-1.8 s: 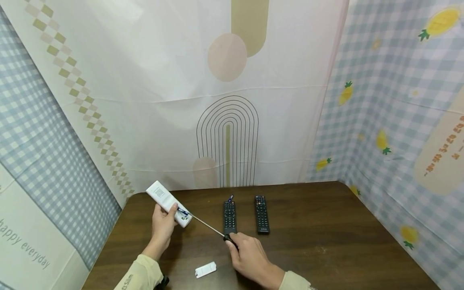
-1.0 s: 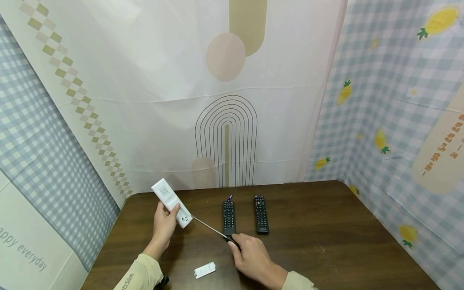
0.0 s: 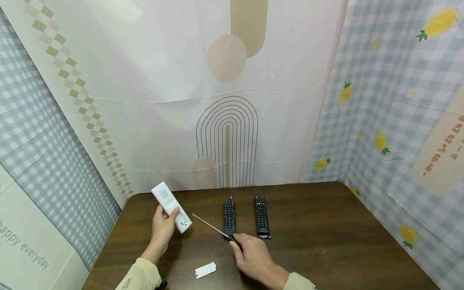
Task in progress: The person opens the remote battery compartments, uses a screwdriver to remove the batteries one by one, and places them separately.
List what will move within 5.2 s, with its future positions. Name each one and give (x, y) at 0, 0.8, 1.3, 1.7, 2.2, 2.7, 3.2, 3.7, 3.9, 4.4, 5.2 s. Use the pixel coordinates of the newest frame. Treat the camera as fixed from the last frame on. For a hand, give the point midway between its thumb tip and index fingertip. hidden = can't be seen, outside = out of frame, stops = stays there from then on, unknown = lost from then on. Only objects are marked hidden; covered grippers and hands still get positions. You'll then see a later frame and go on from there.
white remote control: (172, 207) (189, 220) (193, 224) (193, 227) (192, 228) stops
screwdriver with black and yellow handle: (224, 234) (227, 233) (229, 232) (230, 232) (231, 229) (234, 228) (240, 229) (261, 228) (267, 226) (293, 221) (315, 222)
left hand: (177, 205) (192, 215) (196, 221) (197, 223) (193, 229) (190, 231) (187, 232) (179, 239) (177, 241) (175, 241) (174, 239)
right hand: (233, 242) (235, 241) (237, 238) (237, 239) (239, 237) (242, 236) (247, 236) (268, 234) (274, 233) (299, 228) (318, 227)

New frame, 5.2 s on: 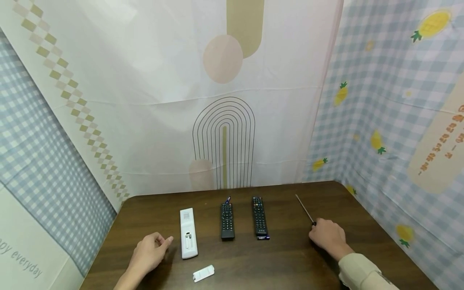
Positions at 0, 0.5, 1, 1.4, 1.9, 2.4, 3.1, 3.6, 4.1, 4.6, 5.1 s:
screwdriver with black and yellow handle: (313, 222) (324, 215) stops
black remote control: (228, 221) (228, 221) (228, 221) (228, 221) (228, 221) (228, 221) (228, 221) (227, 221) (229, 220) (225, 219) (208, 229)
left hand: (171, 242) (173, 241) (174, 241) (174, 241) (176, 240) (176, 240) (216, 224) (231, 213) (232, 213) (227, 214) (209, 224)
right hand: (316, 227) (325, 222) (327, 217) (329, 215) (306, 215) (286, 233) (285, 235) (284, 238) (280, 238) stops

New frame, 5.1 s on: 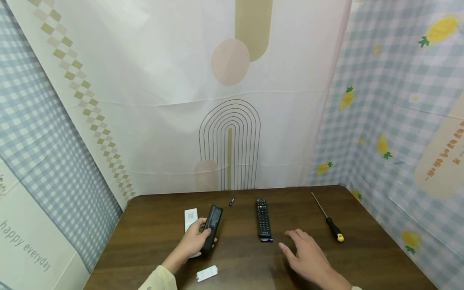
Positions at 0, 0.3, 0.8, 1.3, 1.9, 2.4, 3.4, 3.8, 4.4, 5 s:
black remote control: (212, 230) (209, 229) (218, 230) (229, 227) (229, 225) (230, 225) (229, 226) (230, 228) (224, 227) (230, 229)
black battery cover: (208, 241) (206, 241) (218, 242) (230, 239) (230, 238) (230, 237) (229, 238) (232, 239) (243, 237) (250, 237)
left hand: (213, 224) (210, 225) (221, 223) (230, 219) (231, 217) (231, 217) (230, 219) (231, 220) (226, 220) (231, 221)
right hand: (282, 239) (278, 239) (260, 234) (237, 231) (231, 225) (232, 226) (231, 232) (232, 233) (239, 228) (245, 230)

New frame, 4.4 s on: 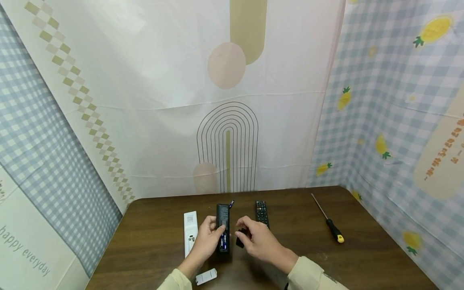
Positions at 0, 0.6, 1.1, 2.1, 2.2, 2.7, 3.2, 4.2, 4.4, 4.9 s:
black battery cover: (242, 239) (249, 239) (250, 238) (248, 239) (248, 239) (253, 239) (251, 233) (247, 239) stops
left hand: (225, 222) (230, 223) (232, 221) (231, 223) (229, 224) (225, 235) (213, 245) (208, 247) stops
right hand: (238, 230) (244, 232) (246, 231) (245, 233) (245, 232) (249, 232) (251, 229) (250, 247) stops

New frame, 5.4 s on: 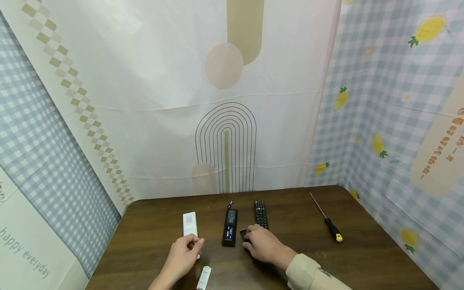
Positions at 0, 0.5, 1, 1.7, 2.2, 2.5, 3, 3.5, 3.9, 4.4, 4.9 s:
screwdriver with black and yellow handle: (326, 218) (326, 218) (326, 218) (325, 218) (329, 219) (323, 219) (281, 218) (276, 222) (280, 221) (277, 220) (273, 220)
left hand: (206, 243) (205, 244) (205, 246) (200, 246) (198, 246) (198, 247) (199, 246) (207, 240) (225, 230) (232, 225) (231, 224)
right hand: (245, 243) (255, 238) (279, 223) (326, 221) (331, 221) (324, 220) (283, 219) (277, 225) (280, 223) (278, 222) (275, 222)

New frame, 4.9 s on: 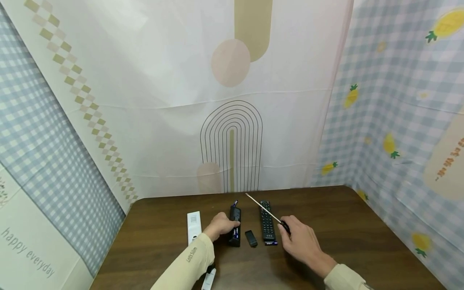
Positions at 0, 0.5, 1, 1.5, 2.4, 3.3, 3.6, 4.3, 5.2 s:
screwdriver with black and yellow handle: (280, 222) (280, 222) (276, 228) (261, 235) (256, 241) (252, 240) (253, 244) (252, 244) (249, 240)
black remote control: (235, 226) (230, 222) (215, 217) (210, 206) (212, 205) (214, 204) (214, 206) (212, 208) (209, 207)
left hand: (236, 224) (230, 218) (214, 214) (211, 204) (214, 203) (215, 203) (215, 204) (214, 205) (211, 205)
right hand: (281, 224) (281, 224) (279, 230) (264, 238) (257, 243) (254, 243) (256, 248) (254, 247) (250, 243)

